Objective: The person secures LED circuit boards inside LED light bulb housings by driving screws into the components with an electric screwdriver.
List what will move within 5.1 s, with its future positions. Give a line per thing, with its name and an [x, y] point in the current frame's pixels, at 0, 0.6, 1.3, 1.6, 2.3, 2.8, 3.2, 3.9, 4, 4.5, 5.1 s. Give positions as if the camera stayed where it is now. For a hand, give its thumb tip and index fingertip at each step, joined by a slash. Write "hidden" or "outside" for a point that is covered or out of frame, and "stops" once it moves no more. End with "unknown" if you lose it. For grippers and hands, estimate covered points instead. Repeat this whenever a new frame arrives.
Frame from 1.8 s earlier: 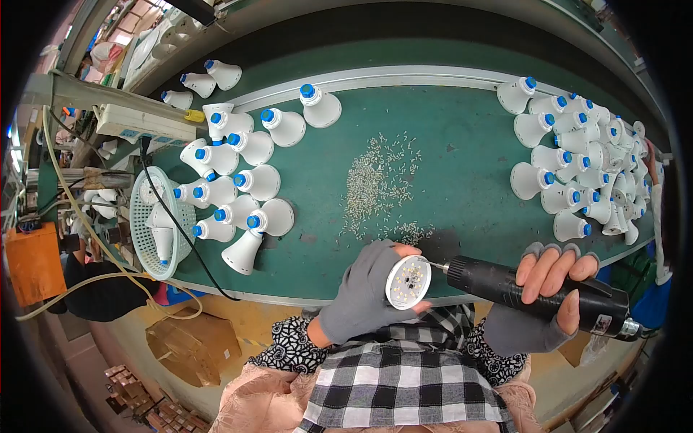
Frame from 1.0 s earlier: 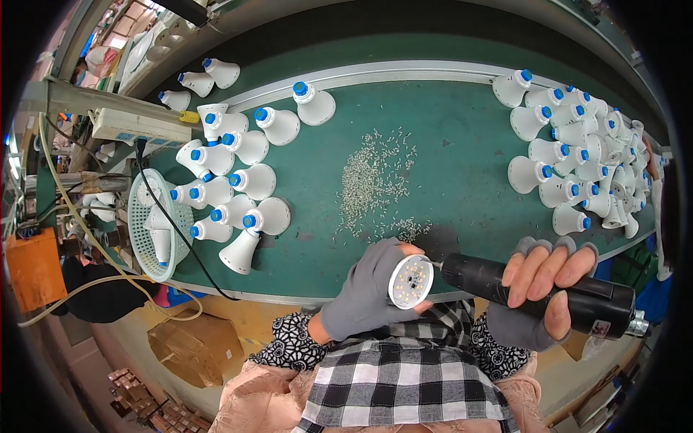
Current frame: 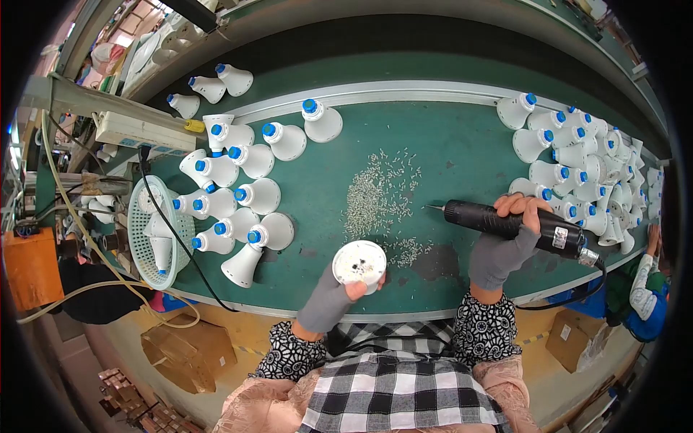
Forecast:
black electric screwdriver: [514, 225] [525, 251] [530, 264] [529, 266] [536, 285] [542, 299] [534, 314] [533, 319] [534, 319] [553, 294] [516, 298]
white LED bulb housing with blue cap: [360, 267] [403, 284] [410, 299] [411, 302] [408, 305] [396, 289] [402, 295] [408, 301] [408, 301] [405, 292] [547, 218]
left hand: [360, 286]/[378, 253] [418, 317]/[417, 261] [423, 328]/[426, 273] [422, 327]/[428, 273] [421, 339]/[427, 285] [414, 317]/[404, 265] [421, 322]/[410, 269] [426, 326]/[418, 276] [426, 327]/[419, 277] [423, 328]/[414, 267] [571, 209]/[550, 180]
right hand: [531, 207]/[526, 207] [572, 231]/[563, 225] [576, 244]/[568, 234] [575, 247]/[567, 235] [563, 299]/[570, 262] [589, 294]/[586, 271] [567, 316]/[572, 290] [551, 328]/[561, 303] [551, 327]/[562, 299] [602, 295]/[598, 271] [526, 279]/[522, 274]

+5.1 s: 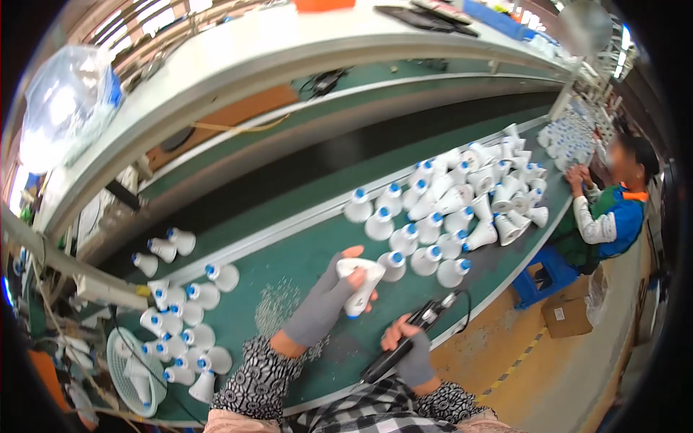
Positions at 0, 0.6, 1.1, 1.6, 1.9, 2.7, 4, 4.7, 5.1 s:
black electric screwdriver: [406, 342] [407, 352] [403, 351] [384, 371] [403, 351] [352, 306] [380, 329] [376, 335] [380, 336]
white LED bulb housing with blue cap: [360, 284] [442, 185] hidden hidden hidden hidden hidden hidden hidden
white LED bulb housing with blue cap: [182, 240] [182, 240] [189, 233] [196, 226] [175, 237] [300, 378] [314, 384] [317, 385] [318, 388]
left hand: [360, 271]/[363, 255] [446, 212]/[442, 199] [223, 216]/[221, 197] [209, 240]/[204, 231] [202, 249]/[190, 224] [319, 391]/[320, 369] [339, 404]/[325, 366] [341, 401]/[326, 366] [340, 408]/[330, 371]
right hand: [405, 326]/[401, 324] [405, 343]/[402, 341] [406, 338]/[402, 334] [397, 339]/[392, 337] [410, 328]/[407, 328] [361, 285]/[361, 283] [405, 298]/[396, 294] [401, 311]/[392, 300] [406, 313]/[396, 303]

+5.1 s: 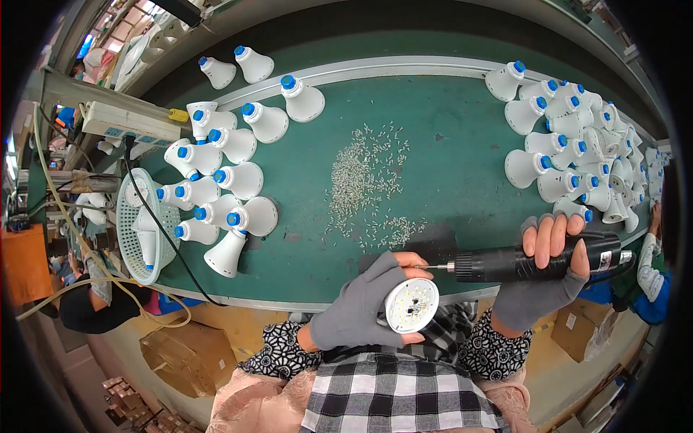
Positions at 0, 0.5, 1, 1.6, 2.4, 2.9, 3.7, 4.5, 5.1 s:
black electric screwdriver: [536, 261] [542, 289] [541, 295] [536, 294] [547, 264] [551, 268] [462, 280] [468, 284] [473, 277]
white LED bulb housing with blue cap: [412, 305] [398, 288] [395, 282] [398, 285] [382, 268] [387, 268] [408, 283] [416, 294] [417, 297]
left hand: [419, 339]/[428, 280] [418, 317]/[405, 257] [416, 311]/[403, 252] [415, 315]/[402, 254] [373, 299]/[406, 249] [400, 311]/[401, 235] [416, 285]/[425, 255] [425, 278]/[432, 268] [436, 310]/[436, 274]
right hand: [586, 246]/[579, 226] [592, 281]/[588, 263] [595, 288]/[590, 267] [591, 284]/[585, 268] [588, 253]/[586, 230] [593, 250]/[589, 234] [424, 286]/[435, 259] [428, 288]/[441, 271] [435, 287]/[447, 270]

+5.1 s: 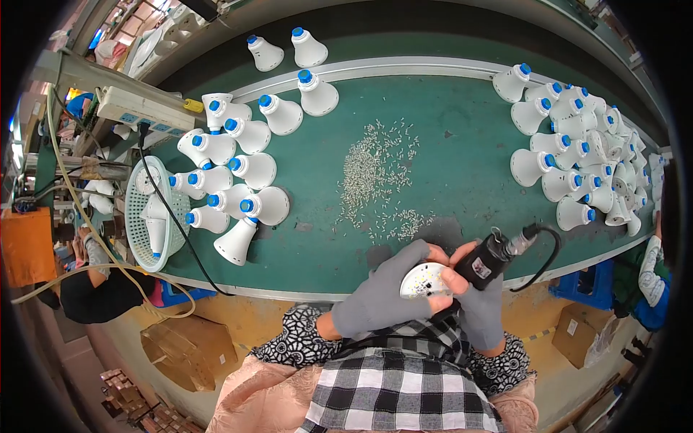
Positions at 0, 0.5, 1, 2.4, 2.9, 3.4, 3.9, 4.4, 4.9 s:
black electric screwdriver: [480, 266] [462, 262] [471, 271] [522, 214] [536, 225] [543, 245] [540, 249] [541, 253] [549, 269]
white LED bulb housing with blue cap: [426, 285] [427, 295] [421, 284] [369, 260] [409, 266] [420, 274] [416, 281] [417, 285] [412, 293]
left hand: [444, 298]/[444, 263] [445, 312]/[439, 276] [441, 296]/[436, 256] [392, 290]/[372, 236] [417, 286]/[422, 238] [424, 295]/[433, 248] [429, 314]/[431, 256] [427, 314]/[433, 258] [419, 330]/[434, 269]
right hand: [443, 275]/[454, 259] [431, 287]/[433, 256] [444, 282]/[443, 250] [552, 193]/[543, 188] [583, 207]/[570, 197] [593, 230]/[583, 214] [593, 233]/[582, 216] [597, 242]/[585, 226] [588, 299]/[592, 254]

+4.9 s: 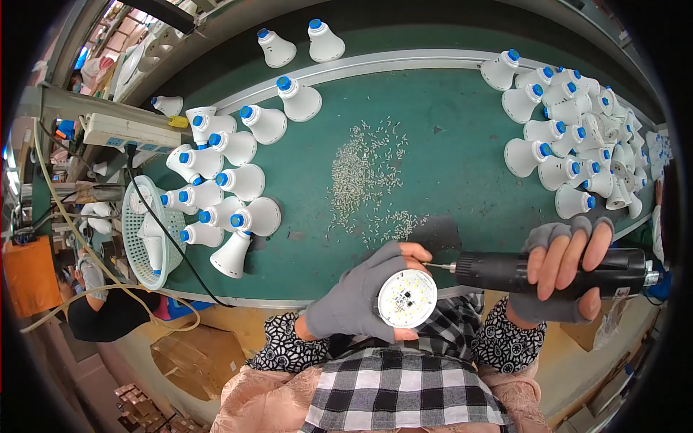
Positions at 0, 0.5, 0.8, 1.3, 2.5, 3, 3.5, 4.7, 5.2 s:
black electric screwdriver: [547, 272] [535, 304] [534, 310] [531, 306] [541, 309] [497, 202] [502, 203] [533, 250] [555, 262]
white LED bulb housing with blue cap: [407, 299] [405, 290] [407, 295] [409, 295] [415, 309] [381, 277] [376, 266] [406, 290] [385, 270]
left hand: [416, 336]/[428, 274] [423, 322]/[417, 267] [424, 326]/[420, 271] [424, 326]/[422, 271] [422, 343]/[425, 283] [401, 312]/[390, 255] [399, 298]/[389, 240] [421, 318]/[421, 262] [408, 306]/[390, 243]
right hand: [588, 304]/[593, 254] [606, 310]/[595, 278] [595, 329]/[588, 283] [586, 316]/[583, 283] [551, 346]/[559, 291] [514, 178]/[514, 171] [540, 177]/[528, 170] [592, 241]/[577, 218] [617, 255]/[605, 234]

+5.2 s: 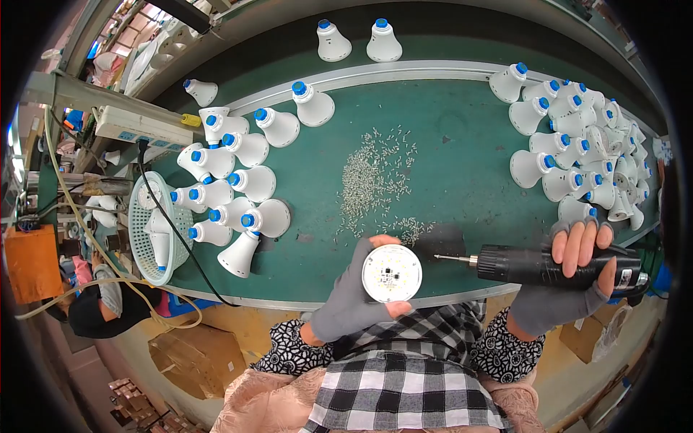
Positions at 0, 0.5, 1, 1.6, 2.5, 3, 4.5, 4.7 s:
black electric screwdriver: [556, 268] [541, 309] [529, 313] [529, 310] [541, 320] [514, 207] [521, 229] [521, 231]
white LED bulb housing with blue cap: [392, 274] [402, 286] [402, 286] [403, 287] [414, 293] [368, 268] [401, 274] [402, 275]
left hand: [413, 309]/[398, 248] [426, 307]/[407, 258] [427, 306]/[407, 256] [426, 306]/[407, 256] [432, 315]/[419, 267] [386, 296]/[378, 242] [415, 292]/[414, 244] [415, 294]/[415, 246]
right hand: [615, 262]/[604, 242] [597, 323]/[593, 295] [581, 349]/[584, 303] [579, 345]/[582, 301] [538, 360]/[565, 311] [535, 188]/[535, 180] [575, 205]/[562, 196] [575, 208]/[561, 198]

